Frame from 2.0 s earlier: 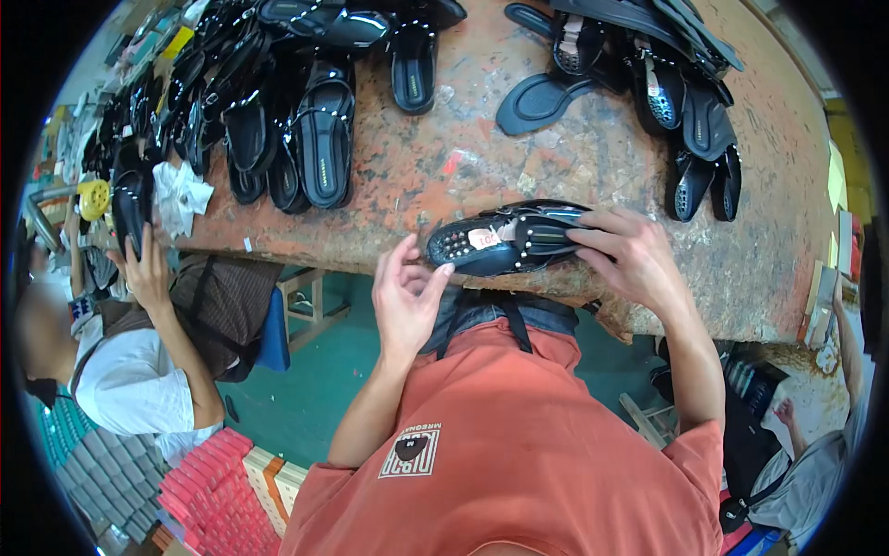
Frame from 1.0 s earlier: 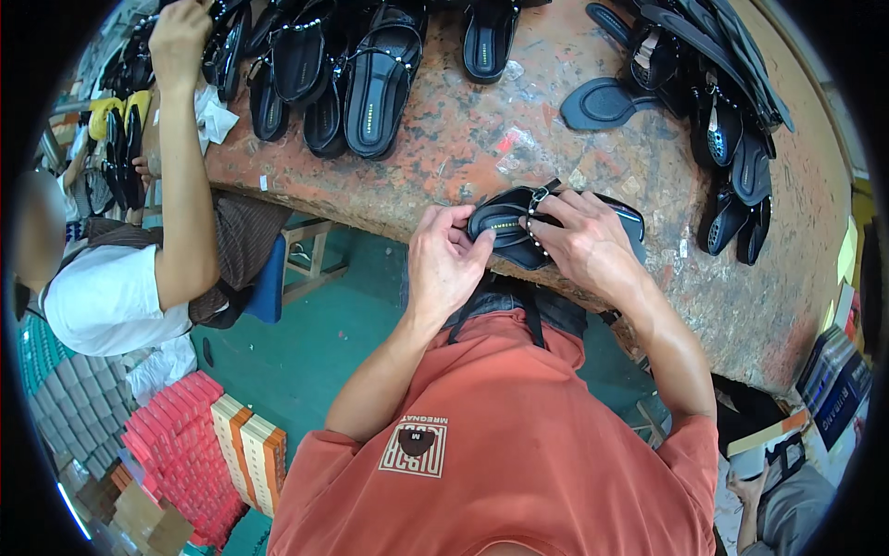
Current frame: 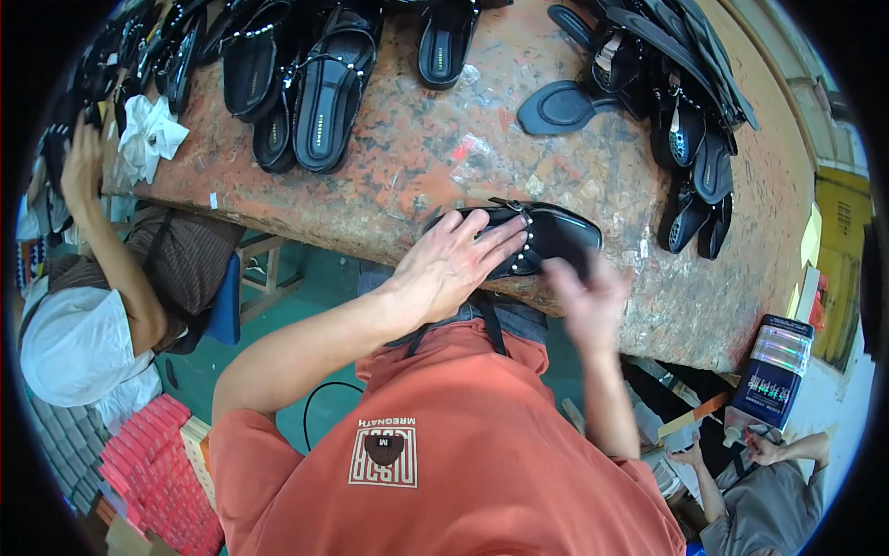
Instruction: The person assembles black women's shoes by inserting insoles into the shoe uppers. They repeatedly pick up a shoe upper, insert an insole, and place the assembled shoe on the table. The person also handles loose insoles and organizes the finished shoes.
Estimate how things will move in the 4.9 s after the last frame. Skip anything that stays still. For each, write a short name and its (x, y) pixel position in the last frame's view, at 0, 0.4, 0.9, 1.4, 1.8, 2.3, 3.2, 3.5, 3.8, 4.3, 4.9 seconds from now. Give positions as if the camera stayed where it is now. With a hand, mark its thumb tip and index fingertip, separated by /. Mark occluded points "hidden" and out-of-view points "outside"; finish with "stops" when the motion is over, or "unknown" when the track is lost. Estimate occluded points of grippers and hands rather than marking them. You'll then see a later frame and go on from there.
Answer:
black studded mule shoe: (521, 239) (524, 238) (525, 240) (523, 241) (516, 233) (670, 269) (247, 3) stops
black studded mule shoe: (608, 58) (608, 58) (608, 58) (608, 58) (608, 58) (608, 58) (608, 58) (588, 54) (515, 178) (514, 237) (534, 253)
black insole: (514, 240) (517, 240) (522, 241) (511, 235) (501, 231) hidden hidden hidden hidden (242, 8) (242, 8)
black insole: (711, 164) (711, 164) (711, 164) (711, 164) (711, 164) (711, 164) (711, 164) (699, 163) (697, 154) (621, 246) (571, 257)
left hand: (469, 267)/(510, 235) (456, 279)/(503, 261) (478, 291)/(542, 249) (512, 278)/(548, 253) (461, 244)/(467, 182) (651, 260)/(696, 229) (527, 64)/(509, 32) (549, 50)/(544, 48) (431, 161)/(442, 148) (463, 210)/(469, 191) (472, 204)/(469, 180)
right hand: (549, 267)/(563, 229) (528, 256)/(527, 228) (544, 274)/(588, 181) (547, 269)/(575, 185) (543, 276)/(551, 229) (591, 296)/(577, 256) (565, 163)/(562, 148) (724, 202)/(730, 170) (714, 173)/(709, 142) (601, 272)/(630, 244) (582, 289)/(588, 267)

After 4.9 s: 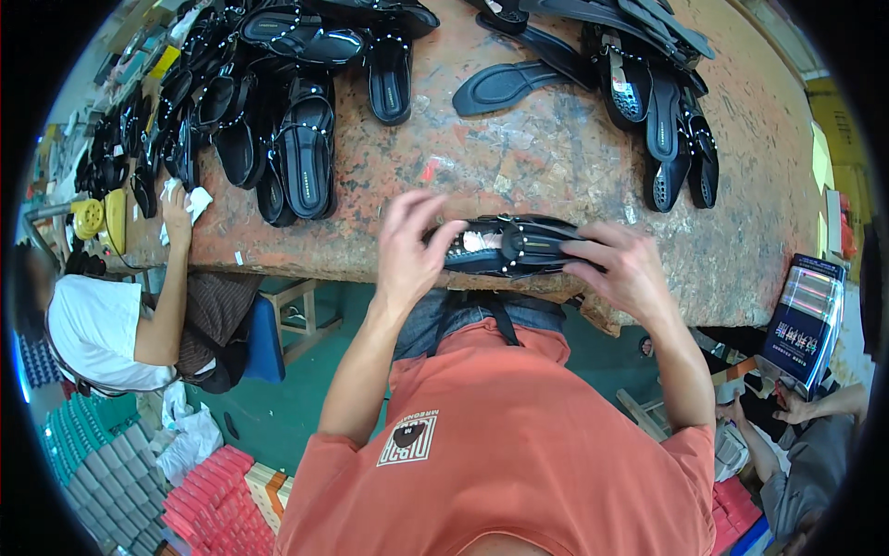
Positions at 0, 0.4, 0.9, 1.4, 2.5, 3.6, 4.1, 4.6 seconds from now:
black studded mule shoe: (514, 246) (498, 244) (501, 241) (508, 243) (522, 247) (424, 175) (245, 67) (245, 67)
black studded mule shoe: (621, 81) (621, 81) (621, 81) (621, 81) (621, 81) (621, 81) (621, 81) (515, 195)
black insole: (556, 242) (487, 240) (486, 241) (502, 247) (518, 250) (397, 176) hidden hidden
black insole: (663, 115) (663, 115) (663, 115) (663, 115) (663, 115) (663, 115) (664, 127) (640, 266)
left hand: (452, 216)/(444, 195) (429, 261)/(428, 231) (450, 243)/(432, 235) (485, 294)/(508, 252) (504, 283)/(535, 251) (337, 162)/(338, 147) (522, 84)/(500, 62) (455, 187)/(465, 172)
right hand: (573, 270)/(572, 247) (507, 254)/(500, 241) (505, 256)/(493, 237) (535, 254)/(532, 216) (552, 274)/(564, 192) (601, 181)/(596, 148) (680, 140)/(687, 120) (636, 272)/(618, 234)

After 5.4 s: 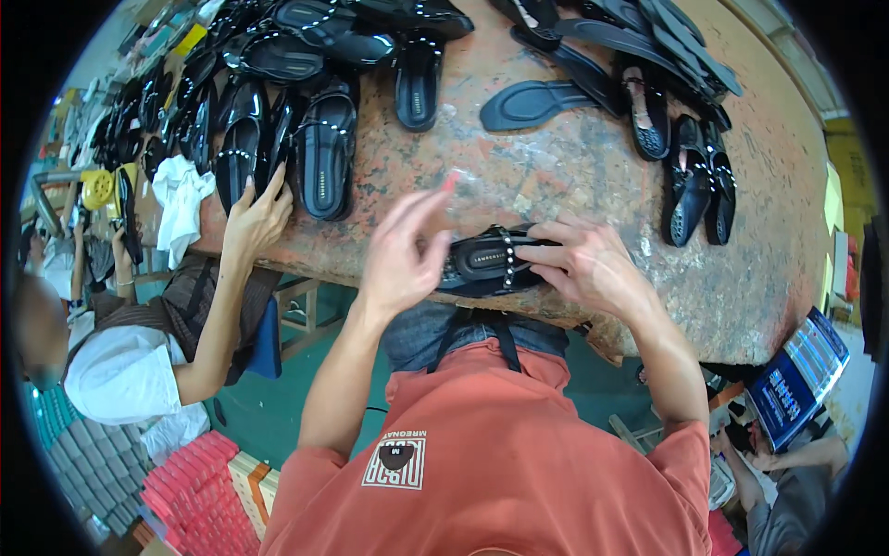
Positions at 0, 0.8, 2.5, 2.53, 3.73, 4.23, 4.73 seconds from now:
black studded mule shoe: (507, 260) (503, 266) (498, 262) (491, 260) (507, 252) (617, 236) (264, 177)
black insole: (511, 256) (486, 263) hidden hidden (498, 251) (367, 213) (271, 192)
black insole: (576, 69) (576, 69) (576, 69) (576, 69) (576, 69) (576, 69) (544, 59)
left hand: (443, 231)/(442, 191) (442, 284)/(429, 262) (453, 319)/(492, 288) (460, 318)/(499, 284) (468, 280)/(461, 216) (596, 237)/(622, 189) (252, 236)/(231, 233)
right hand: (542, 269)/(528, 250) (512, 274)/(498, 263) (529, 268)/(532, 240) (532, 267)/(533, 242) (550, 289)/(546, 229) (586, 298)/(582, 267) (545, 72)/(562, 53)

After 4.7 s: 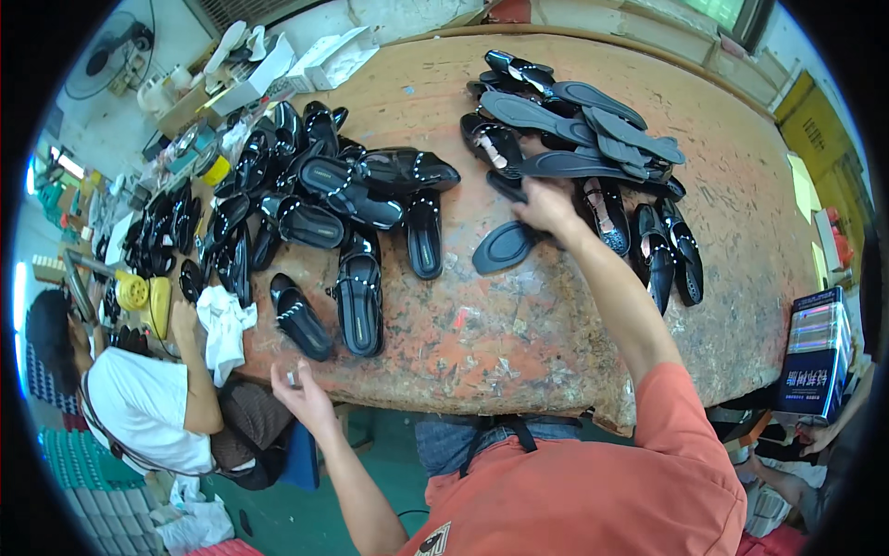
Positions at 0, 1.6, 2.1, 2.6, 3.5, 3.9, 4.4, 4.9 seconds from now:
black studded mule shoe: (604, 213) (505, 371) (510, 369) (506, 370) (525, 359) (519, 357) stops
black insole: (517, 192) (517, 367) (487, 378) (489, 377) (508, 361) stops
left hand: (299, 368)/(279, 364) (446, 388)/(438, 365) (466, 400)/(452, 380) (466, 385)/(450, 384) (489, 407)/(510, 377) (485, 410)/(512, 387) (515, 408)/(542, 364) (500, 398)/(522, 361)
right hand: (519, 205)/(530, 183) (541, 374)/(528, 362) (516, 377)/(502, 368) (531, 375)/(513, 349) (538, 371)/(531, 348) (530, 379)/(523, 364) (545, 385)/(540, 307) (545, 378)/(540, 305)

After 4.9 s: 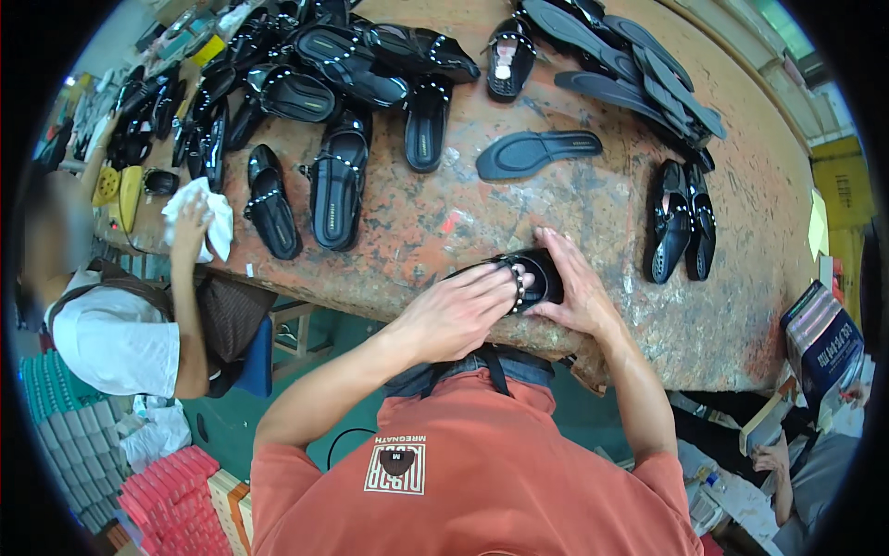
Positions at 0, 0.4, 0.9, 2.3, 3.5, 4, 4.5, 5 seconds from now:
black studded mule shoe: (507, 282) (578, 262) (328, 208) (265, 180) (265, 180) hidden hidden hidden
black studded mule shoe: (668, 220) (668, 220) (668, 220) (524, 286) (524, 295) (488, 292) stops
black insole: (500, 284) (412, 252) (310, 217) (284, 185) hidden hidden hidden hidden
black insole: hidden hidden hidden (651, 290) (519, 291) (477, 289) (475, 287) (487, 289)
left hand: (479, 323)/(514, 286) (569, 298)/(602, 228) (269, 245)/(260, 227) (461, 274)/(476, 251) (477, 265)/(486, 244) (420, 300)/(424, 279) (439, 294)/(427, 282) (476, 336)/(487, 302)
right hand: (531, 312)/(545, 229) (551, 313)/(548, 277) (606, 153)/(605, 122) (659, 294)/(633, 268) (544, 311)/(536, 291) (505, 304)/(493, 288) (501, 303)/(489, 286) (522, 303)/(520, 265)

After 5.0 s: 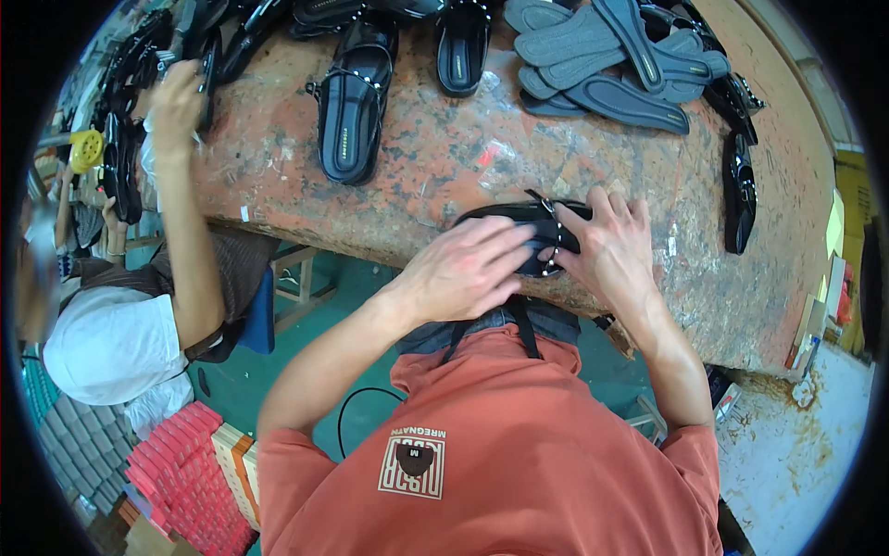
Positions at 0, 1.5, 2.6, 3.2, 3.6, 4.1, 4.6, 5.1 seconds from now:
black studded mule shoe: (535, 236) (564, 229) (551, 232) (550, 235) (551, 235) (654, 222) (273, 116) (287, 101)
black insole: (525, 236) (546, 228) (535, 231) (537, 231) (538, 230) hidden hidden hidden
bunch of loose insoles: (611, 58) (611, 58) (611, 58) (611, 58) (611, 58) (611, 58) (611, 52) (610, 85)
left hand: (510, 289)/(527, 251) (493, 288)/(538, 251) (512, 291)/(571, 238) (527, 282)/(576, 248) (512, 263)/(550, 215) (662, 225)/(689, 181) (256, 179)/(246, 167) (609, 112)/(639, 107)
right hand: (560, 254)/(561, 212) (556, 251)/(564, 232) (563, 267)/(589, 183) (564, 265)/(584, 184) (569, 261)/(589, 184) (591, 283)/(591, 246) (623, 119)/(636, 82) (602, 159)/(614, 129)

